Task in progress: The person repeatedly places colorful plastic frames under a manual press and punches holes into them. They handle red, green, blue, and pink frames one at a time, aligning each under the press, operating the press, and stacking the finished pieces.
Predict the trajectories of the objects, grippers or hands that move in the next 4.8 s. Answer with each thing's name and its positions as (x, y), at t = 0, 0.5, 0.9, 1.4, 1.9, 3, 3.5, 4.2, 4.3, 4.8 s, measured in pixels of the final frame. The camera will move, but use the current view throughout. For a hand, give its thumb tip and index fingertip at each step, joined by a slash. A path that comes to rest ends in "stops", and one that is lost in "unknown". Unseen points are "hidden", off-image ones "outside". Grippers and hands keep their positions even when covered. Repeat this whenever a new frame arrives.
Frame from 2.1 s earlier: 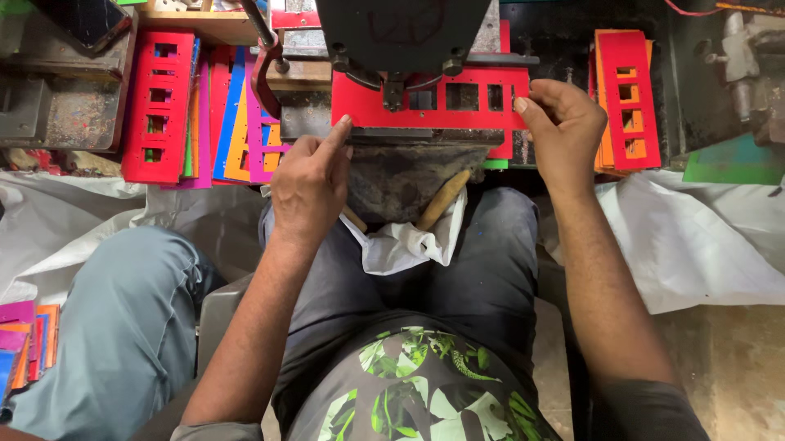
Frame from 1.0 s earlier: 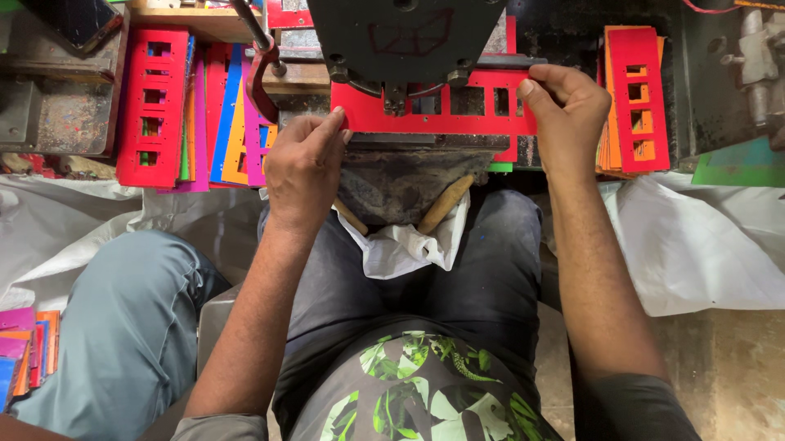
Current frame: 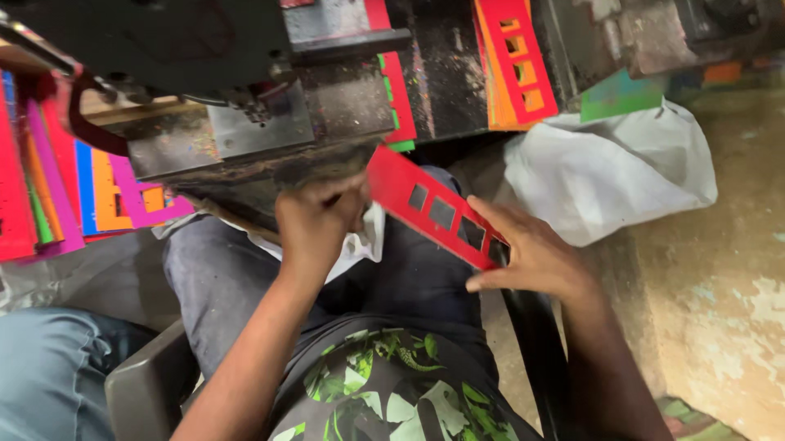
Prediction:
red plastic frame: (437, 211) (516, 48) (514, 61) stops
red plastic frame: (392, 74) (392, 74) (391, 68) (405, 65) (470, 180) (374, 94) (368, 95) (365, 95) (364, 95) (356, 96)
left hand: (358, 184)/(365, 168) (374, 242)/(369, 217) (352, 256)/(347, 234) (387, 238)/(382, 215) (380, 188)/(388, 173) (315, 183)/(281, 129) (309, 189)/(275, 129) (307, 190)/(276, 130) (305, 190)/(275, 130) (295, 192)/(268, 132)
right hand: (476, 285)/(476, 198) (499, 104)/(545, 70) (398, 111)/(418, 115) (450, 96)/(448, 100) (563, 152)/(556, 155) (454, 107)/(477, 55) (452, 102)/(472, 56) (451, 102)/(472, 56) (450, 101)/(471, 55) (444, 103)/(463, 56)

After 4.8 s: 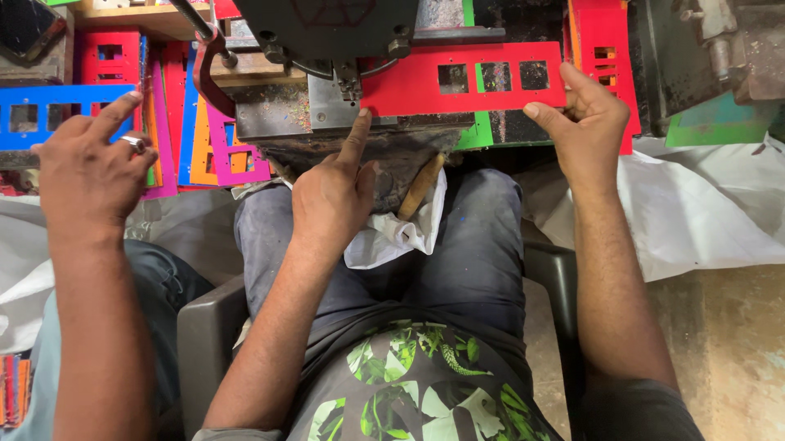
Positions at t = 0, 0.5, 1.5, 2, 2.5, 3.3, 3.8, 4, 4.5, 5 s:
red plastic frame: (461, 78) (390, 84) stops
left hand: (373, 170)/(362, 109) (304, 172)/(290, 117) (309, 171)/(290, 119) (310, 170)/(290, 119) (310, 170)/(290, 119) (310, 169)/(292, 119) (306, 170)/(290, 118) (305, 169)/(289, 117) (301, 157)/(284, 112) (285, 101)/(279, 116)
right hand: (530, 104)/(558, 59) (459, 110)/(478, 64) (461, 111)/(493, 69) (461, 111)/(494, 70) (461, 111)/(493, 70) (461, 110)/(492, 69) (458, 116)/(479, 78) (456, 118)/(471, 87) (460, 117)/(469, 85) (457, 119)/(460, 89)

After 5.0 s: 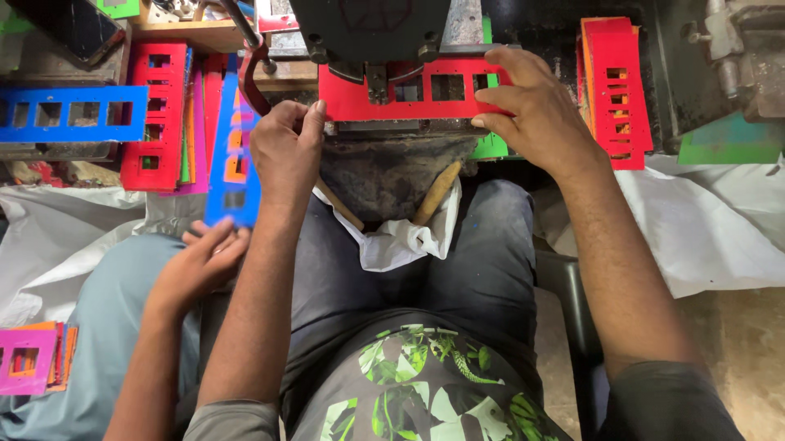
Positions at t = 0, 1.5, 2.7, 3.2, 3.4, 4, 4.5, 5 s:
red plastic frame: (417, 89) (630, 81) (606, 87) stops
green plastic frame: (492, 81) (492, 81) (580, 177) (515, 102) (495, 88) (483, 88) stops
left hand: (319, 102)/(312, 117) (400, 217)/(395, 216) (477, 184)/(480, 173) (425, 123)/(432, 138) (427, 167)/(403, 126) (411, 173)/(395, 112) stops
right hand: (475, 124)/(480, 96) (604, 136)/(631, 133) (705, 155)/(701, 148) (588, 124)/(599, 99) (562, 123)/(574, 95) (548, 115)/(567, 77) stops

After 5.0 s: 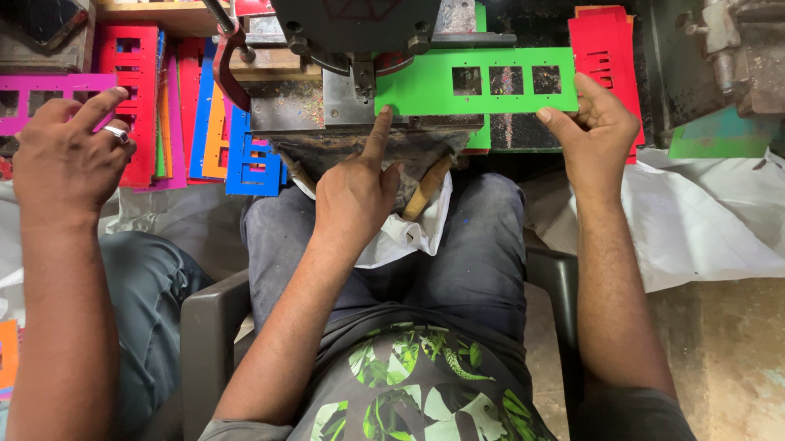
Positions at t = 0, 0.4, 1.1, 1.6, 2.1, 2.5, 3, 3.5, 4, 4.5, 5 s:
green plastic frame: (475, 81) (475, 81) (423, 83) (405, 84) stops
left hand: (400, 170)/(381, 105) (400, 169)/(381, 105) (340, 165)/(331, 107) (321, 164)/(313, 110) (321, 164)/(313, 110) (321, 164)/(313, 110) (322, 164)/(314, 111) (321, 164)/(313, 110) (321, 164)/(313, 110) (320, 162)/(314, 112) (318, 153)/(313, 113)
right hand: (542, 111)/(565, 69) (543, 109)/(567, 69) (493, 113)/(515, 75) (476, 112)/(497, 72) (475, 112)/(499, 73) (475, 111)/(498, 71) (475, 112)/(497, 73) (476, 111)/(498, 74) (476, 111)/(498, 75) (474, 118)/(503, 77) (467, 127)/(474, 90)

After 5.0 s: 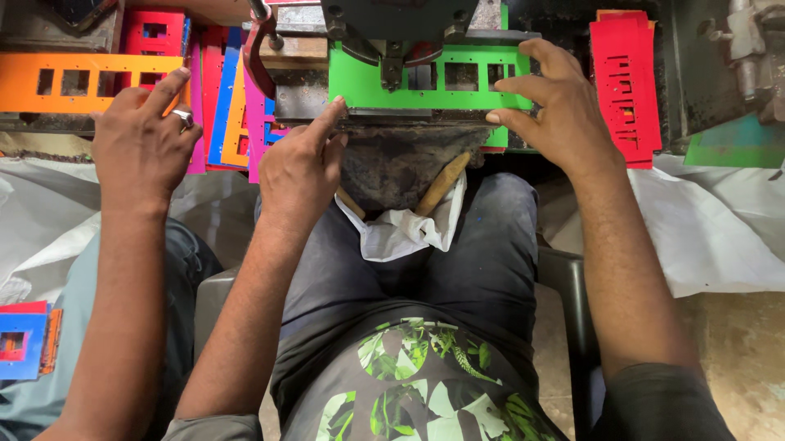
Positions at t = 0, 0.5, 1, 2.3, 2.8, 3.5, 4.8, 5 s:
green plastic frame: (429, 77) (429, 72) (430, 70) (577, 126) (636, 64) (639, 52) (674, 59) (674, 59)
green plastic frame: (498, 137) (498, 137) (498, 137) (498, 137) (498, 137) (498, 137) (498, 137) (517, 70)
left hand: (342, 141)/(340, 101) (343, 132)/(339, 95) (339, 118)/(337, 95) (330, 146)/(328, 128) (338, 167)/(335, 151) (326, 161)/(328, 146) (334, 167)/(334, 155) (333, 164)/(331, 155)
right hand: (490, 122)/(499, 86) (491, 118)/(499, 85) (491, 116)/(498, 84) (625, 193)/(639, 169) (610, 125)/(648, 127) (590, 51)/(691, 20) (515, 94)/(525, 109) (502, 113)/(525, 123)

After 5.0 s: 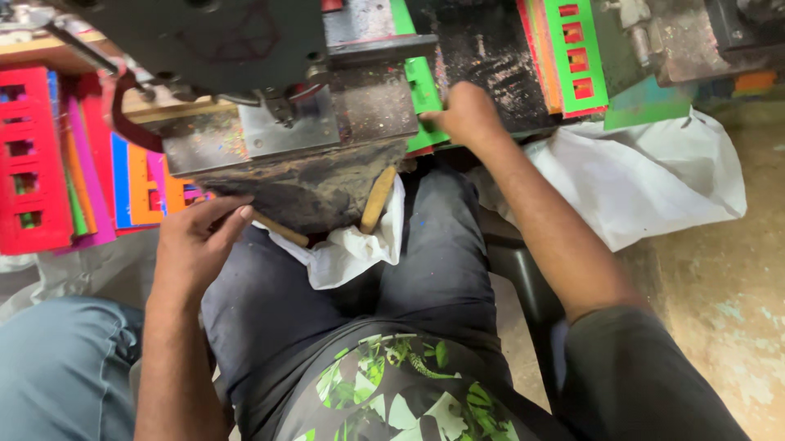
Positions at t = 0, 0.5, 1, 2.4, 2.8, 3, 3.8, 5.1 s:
green plastic frame: (420, 76) (569, 81) (431, 149) (313, 113) (315, 112) (316, 113) stops
left hand: (247, 211)/(244, 200) (308, 221)/(307, 199) (341, 158)/(357, 166) (240, 192)/(219, 150) stops
right hand: (421, 115)/(446, 120) (659, 109)/(648, 111) (521, 167)/(519, 121) (409, 120)/(423, 73) (407, 120)/(428, 73) (408, 121)/(428, 77) stops

